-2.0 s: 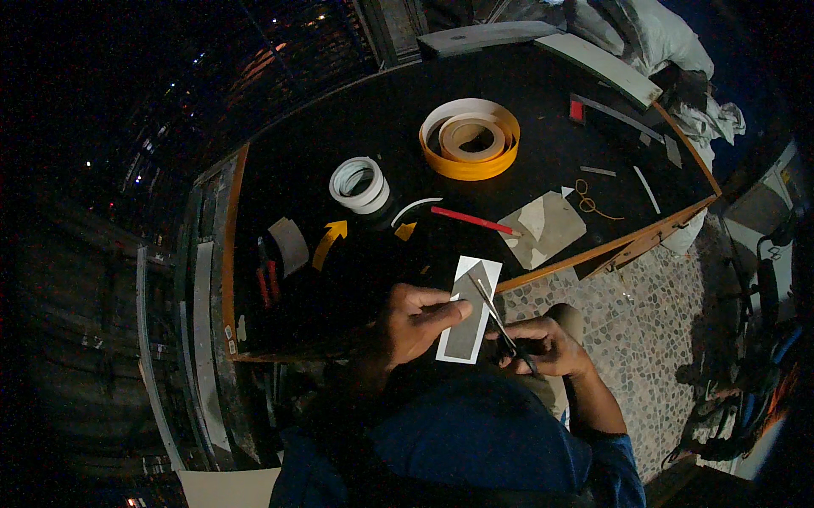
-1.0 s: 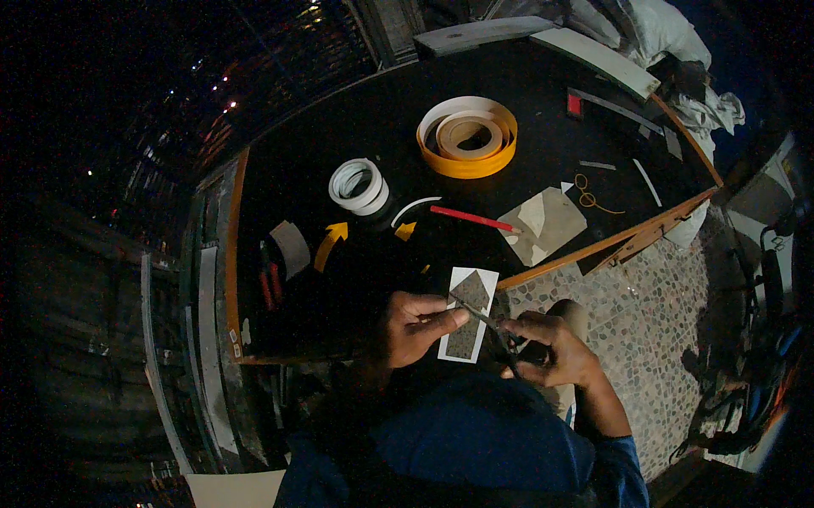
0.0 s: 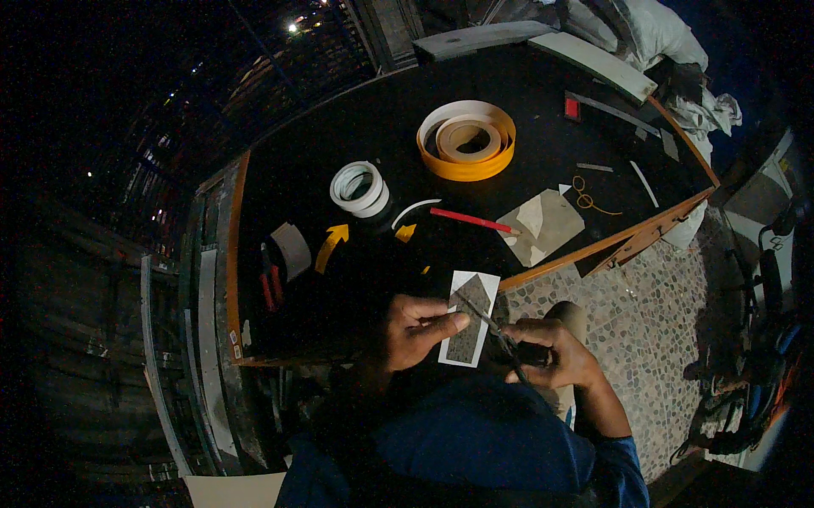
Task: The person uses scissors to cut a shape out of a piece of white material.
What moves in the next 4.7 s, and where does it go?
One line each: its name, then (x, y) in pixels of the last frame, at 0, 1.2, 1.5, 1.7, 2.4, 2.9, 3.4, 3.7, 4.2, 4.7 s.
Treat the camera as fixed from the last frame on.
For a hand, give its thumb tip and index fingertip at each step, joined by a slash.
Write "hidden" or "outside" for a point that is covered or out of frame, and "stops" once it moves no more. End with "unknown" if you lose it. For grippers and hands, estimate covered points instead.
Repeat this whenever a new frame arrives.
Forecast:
white sheet with grey arrow template: (468, 319) (468, 319) (473, 325) (473, 325) (459, 293) (461, 270) stops
left hand: (463, 321)/(465, 320) (463, 320)/(461, 323) (468, 328)/(470, 326) (470, 328)/(469, 329) (454, 296)/(456, 302) (456, 272)/(465, 278) stops

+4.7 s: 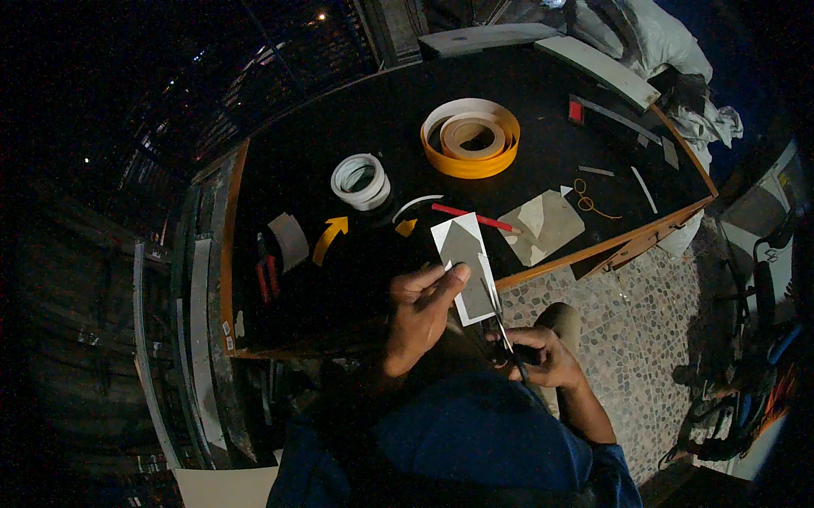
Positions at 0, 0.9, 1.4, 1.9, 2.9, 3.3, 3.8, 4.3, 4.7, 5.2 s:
white sheet with grey arrow template: (466, 268) (469, 276) (468, 276) (475, 284) (472, 285) (476, 288) (476, 288) (473, 287) stops
left hand: (462, 270)/(469, 275) (467, 280)/(471, 285) (464, 279)/(466, 287) (473, 286)/(477, 296) (469, 287)/(469, 304) (476, 293)/(475, 302) (471, 291)/(474, 297) (470, 292)/(474, 298) (469, 292)/(474, 299) (467, 292)/(468, 305)

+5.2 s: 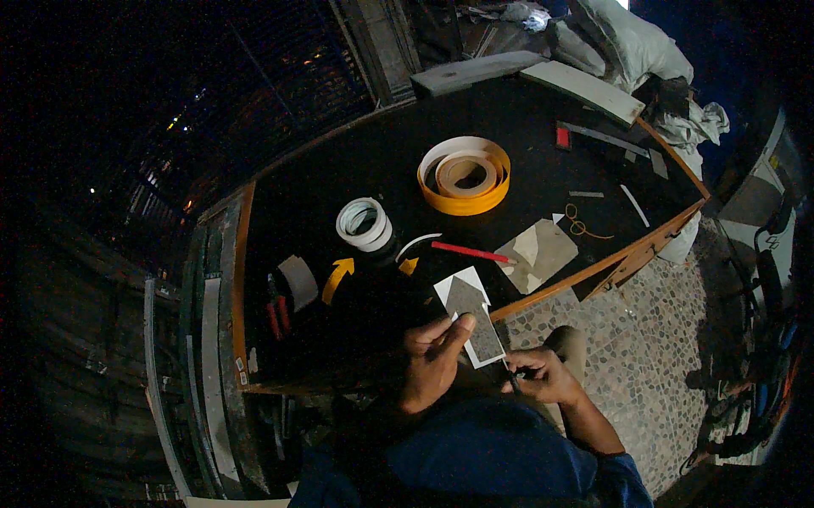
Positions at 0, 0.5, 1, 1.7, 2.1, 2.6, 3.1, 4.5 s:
black-handled scissors: (505, 356) (533, 324) (523, 335) (524, 342) stops
white sheet with grey arrow template: (471, 317) (465, 313) (476, 322) (486, 338) stops
left hand: (469, 322)/(471, 334) (463, 317)/(464, 329) (473, 322)/(470, 334) (487, 339)/(484, 346) (485, 341)/(482, 346) (489, 342)/(489, 340) stops
right hand: (505, 389)/(496, 356) (523, 369)/(515, 333) (525, 381)/(514, 336) (534, 388)/(513, 348) (530, 388)/(509, 347) (531, 385)/(507, 349) (530, 386)/(507, 350) (527, 382)/(513, 356)

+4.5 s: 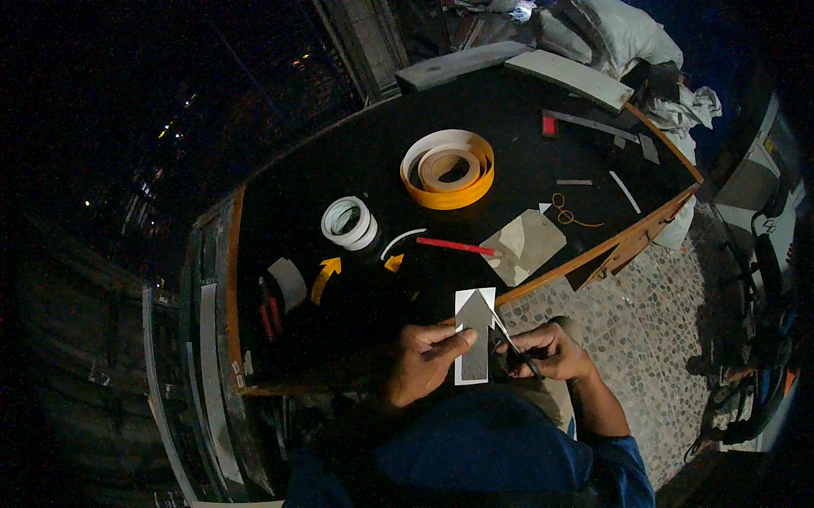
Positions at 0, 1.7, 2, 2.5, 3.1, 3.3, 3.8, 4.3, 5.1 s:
black-handled scissors: (510, 339) (527, 282) (528, 286) (552, 266) (571, 224) (576, 225) (581, 229) (546, 302) (522, 320)
white sheet with grey arrow template: (473, 335) (479, 352) (481, 357) (491, 333) (491, 266) (488, 260) (485, 258) (453, 256) (459, 281)
left hand: (473, 337)/(476, 329) (483, 355)/(477, 357) (485, 358)/(481, 357) (486, 347)/(484, 336) (496, 314)/(487, 271) (498, 297)/(490, 268) (484, 272)/(484, 252) (446, 261)/(451, 250) (454, 286)/(459, 278)
right hand: (517, 376)/(502, 350) (510, 329)/(508, 295) (510, 332)/(512, 297) (523, 306)/(533, 274) (537, 245)/(554, 216) (538, 242)/(558, 215) (535, 248)/(559, 221) (538, 342)/(531, 303) (530, 373)/(508, 325)

